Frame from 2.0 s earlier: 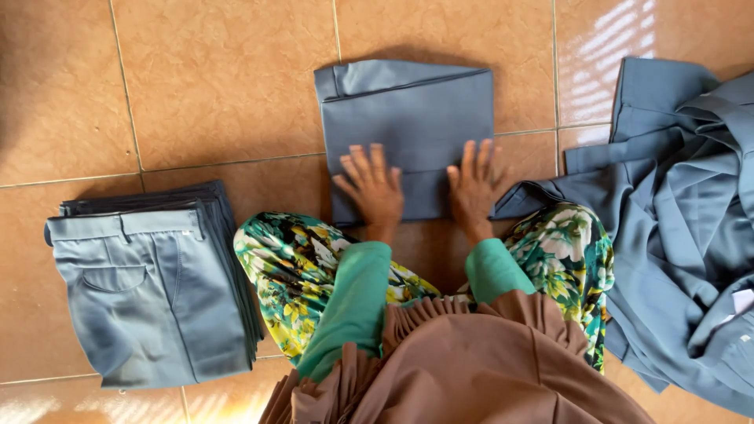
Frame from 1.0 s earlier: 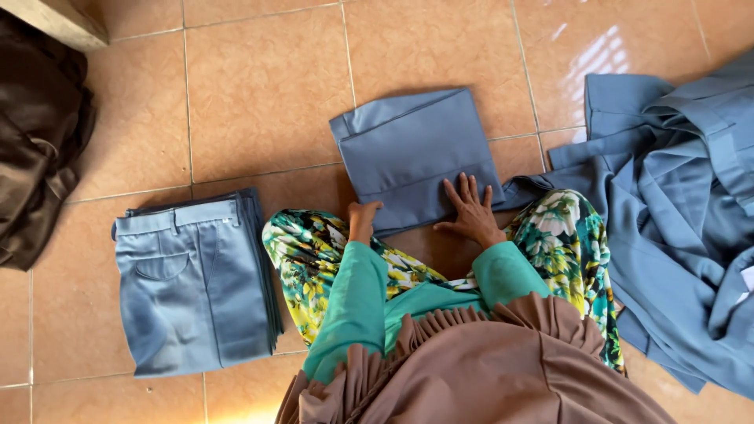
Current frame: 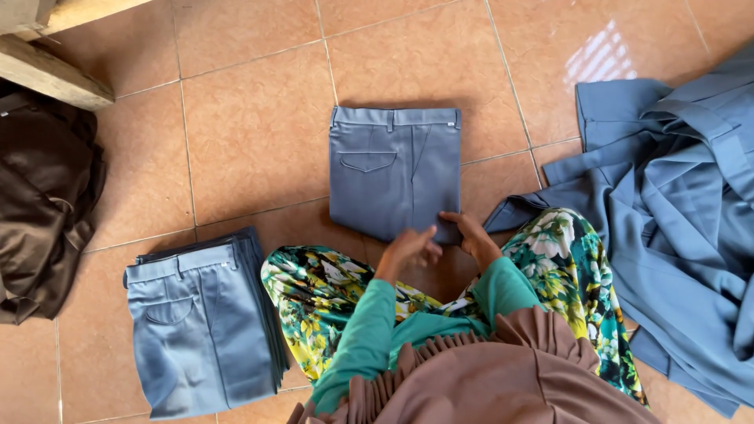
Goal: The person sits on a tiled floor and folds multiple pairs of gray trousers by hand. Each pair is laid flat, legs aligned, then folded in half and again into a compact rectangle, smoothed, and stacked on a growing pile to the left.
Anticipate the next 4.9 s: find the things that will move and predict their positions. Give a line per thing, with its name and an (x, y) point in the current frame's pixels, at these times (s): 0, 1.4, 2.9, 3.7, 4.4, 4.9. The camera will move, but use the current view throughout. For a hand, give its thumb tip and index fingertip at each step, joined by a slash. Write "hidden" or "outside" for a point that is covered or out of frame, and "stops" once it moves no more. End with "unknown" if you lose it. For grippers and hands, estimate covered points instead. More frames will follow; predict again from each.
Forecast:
gray-blue trousers: (396, 172) (405, 174) (405, 174) (417, 176) (407, 172) (232, 206)
left hand: (439, 226)/(442, 250) (361, 184)/(342, 169) (431, 189)/(421, 164) (379, 194)/(359, 200) (366, 180)/(355, 186) (186, 229)/(175, 236)
right hand: (437, 211)/(444, 211) (446, 176)/(465, 155) (428, 177)/(440, 154) (450, 167)/(474, 148) (443, 156)/(457, 156) (269, 202)/(288, 187)

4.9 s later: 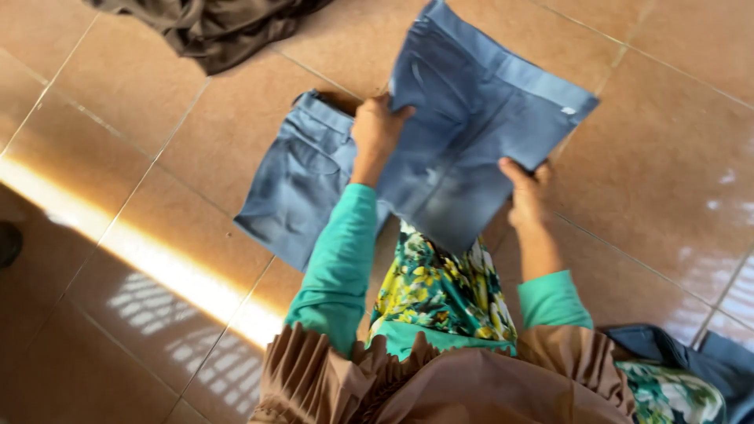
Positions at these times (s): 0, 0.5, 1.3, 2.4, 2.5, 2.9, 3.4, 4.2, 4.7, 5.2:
gray-blue trousers: (471, 127) (329, 191) (328, 186) (328, 186) (328, 186) (328, 186) (328, 186) hidden hidden hidden
left hand: (412, 109)/(393, 104) (285, 178)/(271, 178) (378, 172)/(357, 155) (450, 166)/(436, 140) (459, 169)/(446, 142) (566, 220)/(564, 191) (679, 292)/(698, 264) outside outside outside
right hand: (497, 150)/(515, 151) (353, 215)/(369, 210) (383, 159)/(385, 135) (453, 162)/(466, 139) (463, 164)/(477, 141) (571, 218)/(598, 203) (694, 298)/(728, 297) outside outside outside

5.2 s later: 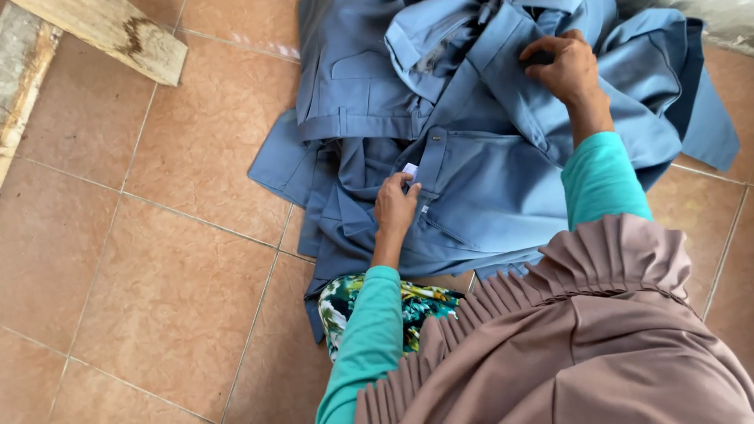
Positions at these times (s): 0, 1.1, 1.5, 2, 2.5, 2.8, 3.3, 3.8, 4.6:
gray-blue trousers: (530, 147) (547, 154) (554, 163) (546, 161) (525, 174) (528, 171) (475, 128) (423, 149) (261, 282)
left hand: (418, 186)/(410, 178) (481, 292)/(485, 292) (478, 279)/(484, 273) (465, 233)/(459, 234) (395, 194)/(383, 187) (408, 202)/(410, 176) (331, 191)/(326, 196) (288, 268)/(289, 274) outside
right hand: (528, 73)/(524, 50) (453, 204)/(462, 195) (548, 184)/(557, 180) (542, 90)/(551, 79) (427, 189)/(415, 184) (430, 207)/(424, 192) (518, 172)/(521, 173) (378, 216)/(385, 219) (233, 361)/(234, 360)

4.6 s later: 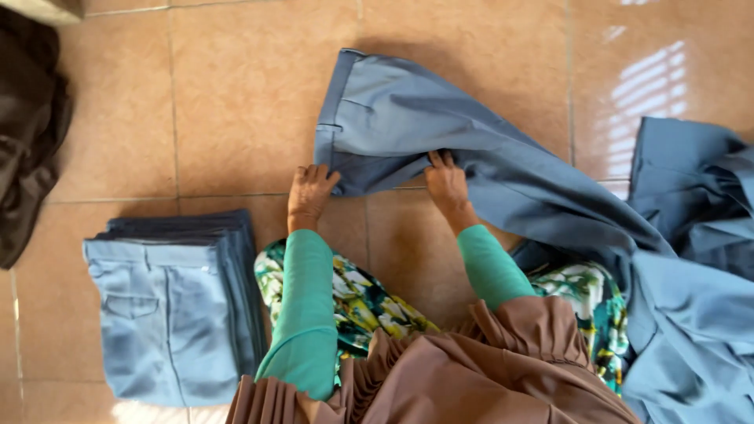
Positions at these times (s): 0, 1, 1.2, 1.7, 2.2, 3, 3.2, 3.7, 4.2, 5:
gray-blue trousers: (483, 153) (396, 153) (398, 156) (373, 164) (346, 147) (338, 145) (342, 146) (343, 147) (343, 151) (349, 157)
left hand: (331, 172)/(330, 181) (363, 178)/(363, 198) (334, 171)/(335, 180) (331, 190)/(333, 213) (306, 152)/(323, 144) (368, 157)/(366, 145) (368, 158)/(353, 131) (354, 150)/(346, 147) (386, 218)/(378, 204) (389, 156)/(388, 135)
right hand: (430, 169)/(428, 169) (391, 212)/(388, 200) (436, 228)/(419, 206) (425, 228)/(431, 226) (467, 216)/(479, 208) (455, 163)/(464, 158) (505, 109)/(544, 78) (532, 129)/(540, 117) (524, 211)/(533, 182) (529, 195)/(552, 175)

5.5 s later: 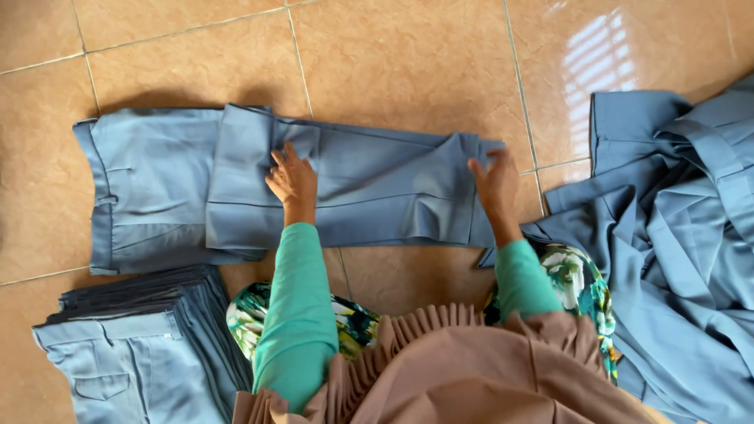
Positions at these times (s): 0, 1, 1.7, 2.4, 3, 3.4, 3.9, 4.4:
gray-blue trousers: (295, 186) (292, 188) (294, 183) (294, 183) (294, 183) (294, 183) (297, 185) (380, 200)
left hand: (305, 162)/(287, 145) (318, 131)/(315, 121) (339, 141)/(342, 132) (363, 161)/(345, 138) (326, 194)/(299, 179) (349, 176)/(333, 156) (360, 185)/(347, 171) (473, 188)/(463, 175)
right hand: (470, 163)/(489, 153) (482, 198)/(490, 188) (485, 192)/(491, 181) (471, 164)/(491, 143) (466, 194)/(483, 170) (464, 198)/(475, 175) (477, 200)/(498, 188) (627, 200)/(627, 169)

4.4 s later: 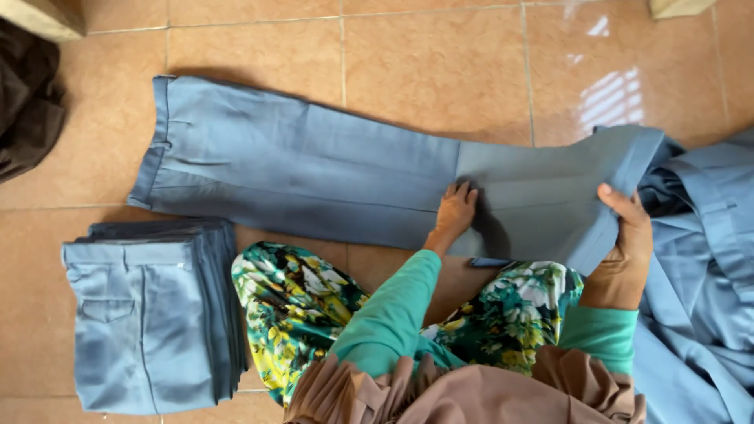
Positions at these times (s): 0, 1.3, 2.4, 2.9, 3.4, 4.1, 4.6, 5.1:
gray-blue trousers: (389, 177) (337, 167) (340, 161) (340, 161) (345, 166) (481, 192) (428, 184) (419, 178)
left hand: (475, 192)/(468, 181) (362, 181)/(350, 170) (431, 198)/(430, 176) (429, 218)/(426, 192) (373, 203)/(360, 180) (506, 226)/(502, 206) (347, 156)/(357, 170) (349, 186)/(340, 174)
right hand: (600, 190)/(605, 167) (401, 172)/(406, 158) (438, 198)/(452, 177) (424, 205)/(438, 183) (482, 212)/(514, 195) (580, 197)/(593, 162) (362, 207)/(377, 177) (430, 204)/(431, 194)

